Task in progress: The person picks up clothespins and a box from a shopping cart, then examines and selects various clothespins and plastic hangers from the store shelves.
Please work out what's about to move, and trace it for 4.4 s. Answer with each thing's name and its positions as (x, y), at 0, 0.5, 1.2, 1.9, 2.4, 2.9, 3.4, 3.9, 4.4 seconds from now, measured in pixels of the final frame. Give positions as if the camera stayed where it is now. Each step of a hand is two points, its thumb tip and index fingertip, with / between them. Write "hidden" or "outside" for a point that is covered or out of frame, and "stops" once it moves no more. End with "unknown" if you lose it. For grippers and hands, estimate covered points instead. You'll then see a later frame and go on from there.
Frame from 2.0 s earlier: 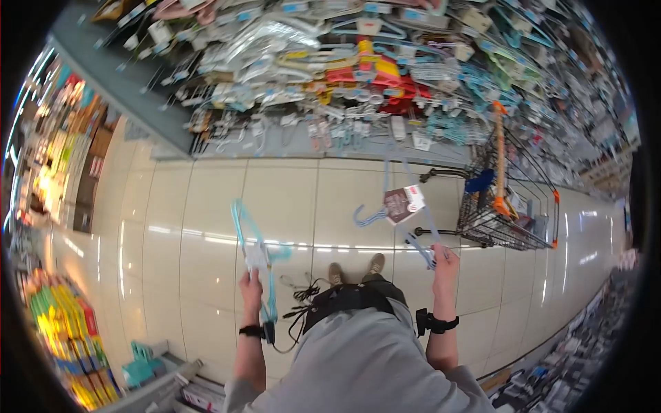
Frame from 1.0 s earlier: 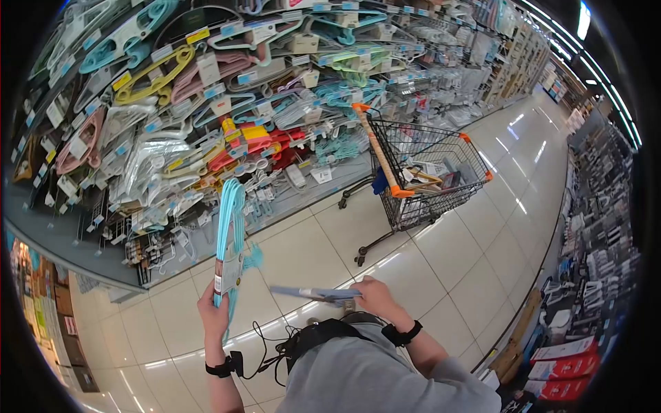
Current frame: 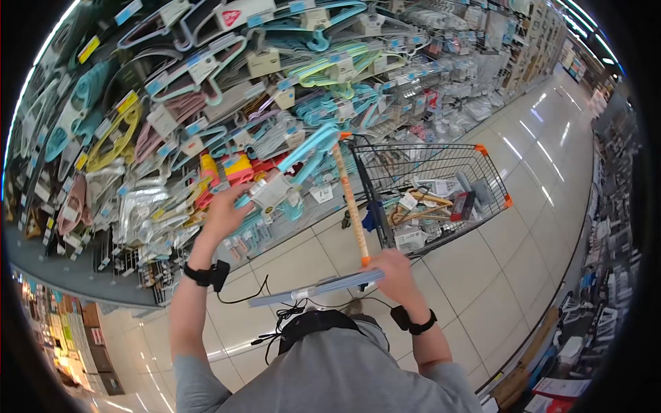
turquoise plastic hanger pack: (281, 181) (272, 134) (315, 113) (306, 99) (293, 133) (324, 128) (364, 119) (364, 125) (353, 118)
gray-blue hanger pack with brown label: (308, 291) (434, 191) (415, 202) stops
shopping cart with orange handle: (429, 199) (429, 199) (429, 199) (424, 199) (455, 197) (476, 191) (489, 178) stops
left hand: (252, 204)/(250, 187) (239, 162)/(241, 146) (291, 121)/(300, 106) (275, 114)/(283, 99) (271, 146)/(277, 133) (301, 139)/(306, 129) (345, 129)/(349, 120) (331, 136)/(327, 133) (314, 132)/(309, 129)
right hand: (376, 275)/(372, 271) (450, 224)/(454, 225) (372, 110)/(390, 98) (359, 215)/(368, 201) (413, 214)/(425, 212) (432, 183)/(451, 176) (415, 138)/(426, 131) (390, 117)/(387, 122) (375, 112)/(374, 114)

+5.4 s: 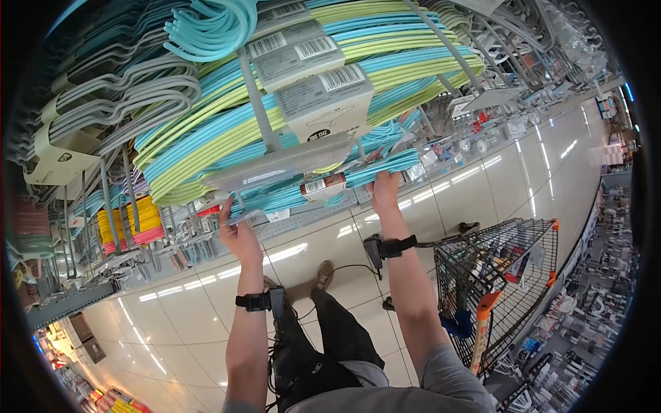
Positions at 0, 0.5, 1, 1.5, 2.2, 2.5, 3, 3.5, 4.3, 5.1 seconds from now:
turquoise plastic hanger pack: (324, 186) (324, 192) (309, 183) (316, 179) stops
gray-blue hanger pack with brown label: outside outside outside outside outside outside (501, 309) (522, 358) hidden (308, 404)
left hand: (243, 213)/(233, 198) (246, 218)/(237, 207) (241, 209)/(229, 197) (266, 233)/(257, 223) (251, 281)/(249, 285) (244, 303)/(243, 307) (307, 350)/(300, 344) (297, 362)/(293, 357) outside outside
right hand: (381, 156)/(375, 153) (377, 161)/(374, 159) (366, 155)/(366, 158) (368, 192)/(364, 190) outside/(468, 407) (528, 341)/(528, 334) (487, 317)/(487, 319) (512, 320)/(511, 325) outside outside

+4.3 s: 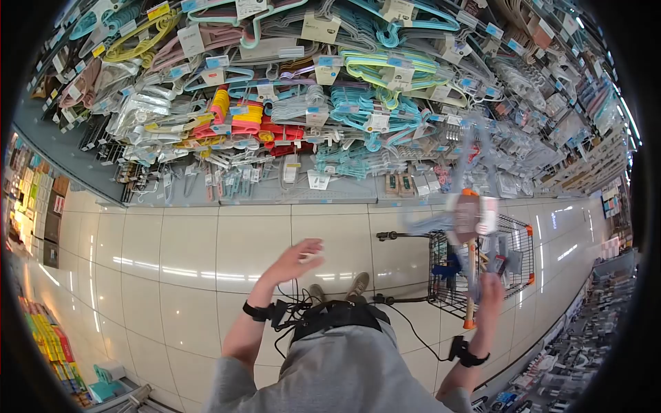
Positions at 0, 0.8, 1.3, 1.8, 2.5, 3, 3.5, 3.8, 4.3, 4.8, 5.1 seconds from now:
gray-blue hanger pack with brown label: (474, 215) (331, 256) (381, 302) (409, 332) (411, 349) (378, 353) (337, 327) (363, 300) (443, 191) (457, 138) (469, 75)
left hand: (321, 262)/(320, 242) (333, 281)/(329, 273) (376, 320)/(374, 319) (408, 354)/(399, 347) (365, 366)/(360, 358) (325, 370)/(317, 366) (304, 373)/(299, 349) (319, 365)/(323, 343) (385, 245)/(381, 220) (472, 155)/(464, 124) (489, 96)/(498, 88)
right hand: (489, 277)/(483, 279) (343, 320)/(342, 313) (389, 349)/(384, 336) (443, 345)/(457, 331) (431, 348)/(434, 344) (406, 350)/(408, 345) (353, 353)/(351, 353) (355, 337)/(342, 344) (471, 234)/(465, 235) (463, 152)/(457, 154) (482, 101)/(476, 91)

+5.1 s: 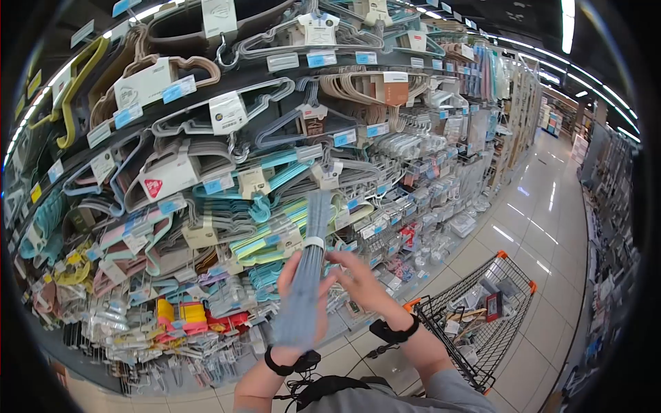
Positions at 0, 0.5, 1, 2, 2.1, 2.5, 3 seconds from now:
gray-blue hanger pack with brown label: (309, 263) (324, 171) (336, 120) (325, 118) stops
left hand: (327, 290)/(331, 278) (346, 198)/(364, 177) (278, 129)/(276, 133) (279, 128)/(271, 132) (279, 128)/(272, 132) (280, 131)/(274, 133) (283, 144)/(266, 136)
right hand: (341, 272)/(334, 259) (423, 174)/(407, 176) (405, 120)/(392, 121) (381, 116)/(379, 117) (379, 116)/(379, 114) (371, 115)/(374, 112) (368, 124)/(373, 118)

